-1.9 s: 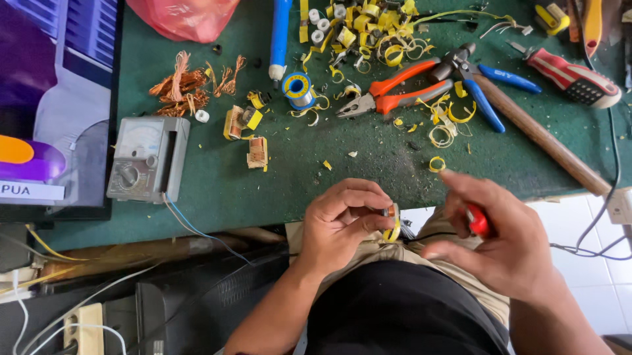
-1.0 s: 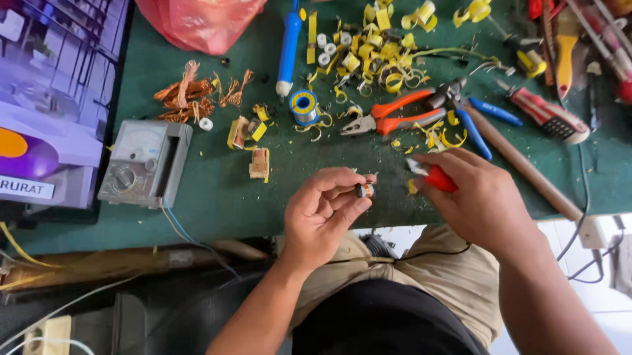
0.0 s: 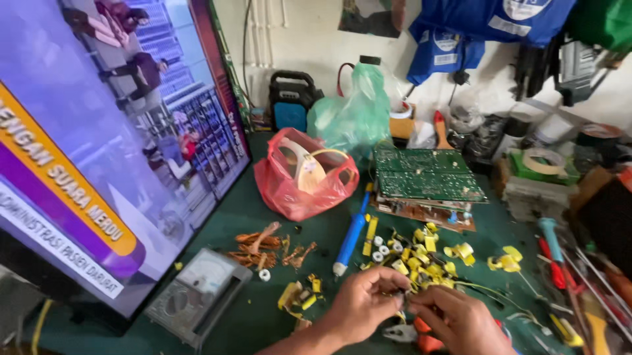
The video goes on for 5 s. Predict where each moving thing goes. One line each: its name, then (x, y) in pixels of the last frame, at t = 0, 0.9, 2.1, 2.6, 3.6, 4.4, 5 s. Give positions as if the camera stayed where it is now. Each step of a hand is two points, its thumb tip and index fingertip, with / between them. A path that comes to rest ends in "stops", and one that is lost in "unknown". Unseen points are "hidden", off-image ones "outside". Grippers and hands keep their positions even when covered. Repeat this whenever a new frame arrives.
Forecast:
small black inductor coil: (399, 293) (402, 288) (376, 267) (383, 265) hidden (326, 230) (404, 288)
thin copper wire strand: hidden (419, 288) (415, 278) (432, 275) (439, 272) (432, 249) (417, 270)
left hand: (406, 299)/(409, 285) (408, 301)/(407, 274) (390, 275)/(381, 264) (392, 272)/(384, 261) (363, 240)/(357, 261) (324, 222)/(325, 237) (405, 299)/(409, 280)
right hand: (416, 311)/(415, 306) (431, 295)/(431, 297) (449, 289)/(448, 292) (480, 284)/(480, 291) (519, 277)/(518, 285) (558, 279)/(554, 278) (419, 305)/(417, 277)

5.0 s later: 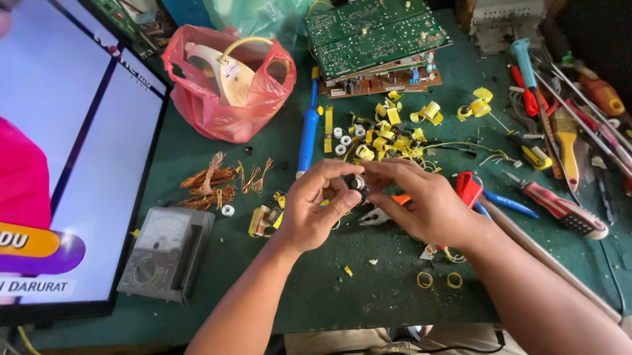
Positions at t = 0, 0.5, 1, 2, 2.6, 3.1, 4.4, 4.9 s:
small black inductor coil: (355, 182) (331, 186) (258, 152) (354, 177) (346, 176) (359, 183) (311, 147) (303, 142)
thin copper wire strand: (370, 155) (360, 179) (362, 179) (367, 179) (397, 168) hidden (371, 171) (377, 162)
left hand: (359, 193)/(360, 171) (327, 185)/(337, 174) (252, 173)/(258, 150) (354, 185)/(352, 169) (345, 184)/(345, 172) (360, 191)/(358, 180) (304, 151)/(301, 146) (301, 150)/(295, 141)
right hand: (375, 195)/(367, 166) (407, 176)/(401, 176) (439, 174)/(430, 178) (382, 186)/(378, 180) (439, 158)/(442, 164) (397, 197)/(383, 161) (442, 197)/(438, 205) (449, 180)/(447, 184)

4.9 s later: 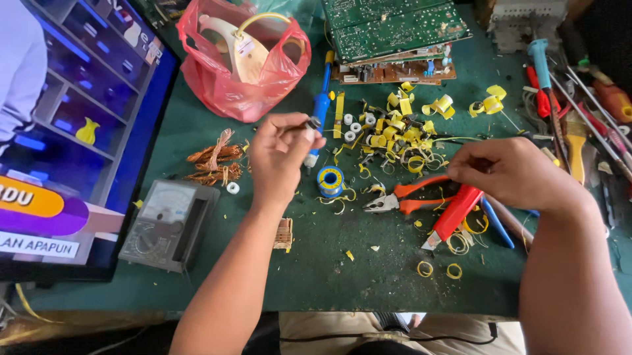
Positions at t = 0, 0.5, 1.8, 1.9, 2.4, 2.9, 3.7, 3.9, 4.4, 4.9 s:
small black inductor coil: (313, 123) (379, 174) hidden hidden hidden hidden hidden hidden hidden hidden
thin copper wire strand: (385, 150) hidden hidden hidden (386, 178) (392, 158) (389, 173) hidden hidden hidden
left hand: (310, 132)/(305, 122) (377, 182)/(374, 170) (354, 163)/(365, 138) (376, 183)/(385, 164) (295, 127)/(305, 116) (342, 166)/(349, 166) (345, 187)/(354, 198) (277, 133)/(281, 111) (370, 198)/(380, 212) (369, 180)/(376, 183)
right hand: (454, 173)/(452, 176) (380, 199)/(375, 162) (403, 185)/(396, 180) (402, 182)/(395, 176) (396, 192)/(385, 187) (427, 160)/(420, 155) (442, 142)/(435, 134) (380, 213)/(370, 189) (393, 184)/(387, 178) (386, 186)/(381, 172)

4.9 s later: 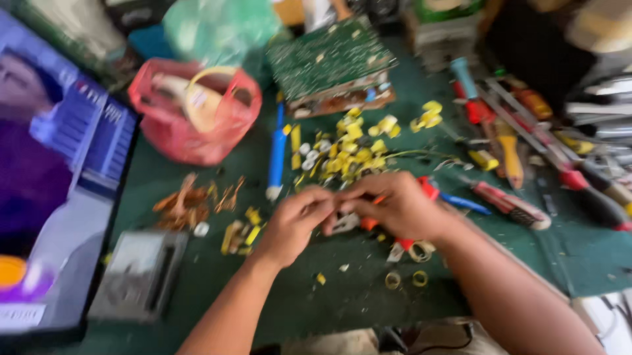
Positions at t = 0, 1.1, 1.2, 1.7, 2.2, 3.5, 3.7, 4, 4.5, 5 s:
small copper wire bundle: (229, 195) (229, 195) (229, 195) (235, 187) (254, 157) (333, 199) (334, 208) (324, 216) (328, 212) (323, 216)
left hand: (330, 204)/(337, 206) (205, 201)/(212, 199) (217, 194)/(213, 202) (237, 198)/(222, 199) (260, 174)/(263, 175) (325, 207)/(327, 203) (332, 211)/(333, 212) (332, 214)/(330, 219) (332, 215)/(337, 210) (330, 213)/(331, 227)
right hand: (340, 208)/(335, 196) (355, 186)/(354, 181) (354, 188)/(352, 183) (354, 187)/(353, 182) (356, 184)/(356, 180) (348, 215)/(347, 155) (338, 224)/(327, 187) (341, 210)/(336, 203) (346, 206)/(344, 198) (343, 216)/(335, 208)

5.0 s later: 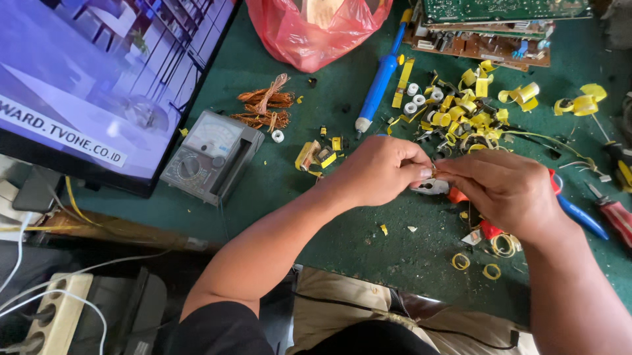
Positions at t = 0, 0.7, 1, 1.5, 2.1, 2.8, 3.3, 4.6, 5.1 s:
small copper wire bundle: (436, 171) (447, 148) (432, 131) (438, 165) (435, 156) (428, 167) (488, 176) (472, 150) (448, 199)
left hand: (428, 170)/(422, 185) (421, 151)/(429, 145) (411, 137)/(410, 137) (427, 161)/(427, 168) (417, 152)/(411, 151) (418, 167)/(418, 166) (452, 184)/(456, 177) (443, 157)/(438, 151) (424, 183)/(426, 185)
right hand: (446, 179)/(441, 167) (442, 176)/(451, 135) (454, 175)/(447, 170) (455, 177)/(446, 169) (427, 201)/(419, 192) (440, 190)/(434, 178) (469, 178)/(462, 159) (449, 184)/(440, 182) (465, 168)/(460, 160)

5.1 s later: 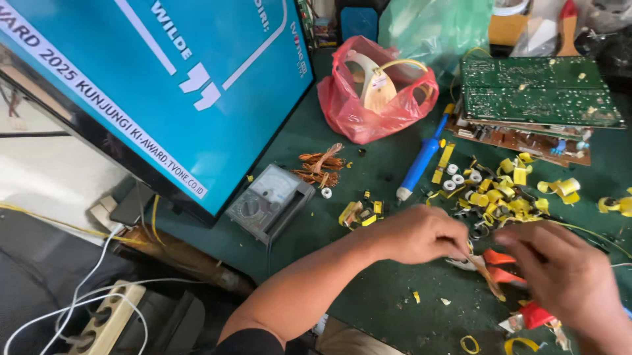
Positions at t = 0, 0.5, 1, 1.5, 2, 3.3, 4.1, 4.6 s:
small copper wire bundle: (486, 273) (496, 215) (501, 213) (509, 229) (491, 240) (499, 236) (488, 234) (493, 244)
left hand: (463, 253)/(464, 255) (467, 209)/(470, 205) (475, 214)/(476, 210) (482, 230)/(479, 224) (480, 244)/(474, 233) (479, 226)/(476, 238) (479, 225)/(474, 236) (492, 242)/(488, 247)
right hand: (504, 245)/(499, 237) (481, 250)/(476, 246) (487, 241)/(480, 234) (501, 232)/(506, 224) (496, 241)/(495, 230) (482, 256)/(489, 225) (491, 243)/(492, 225) (494, 251)/(496, 251)

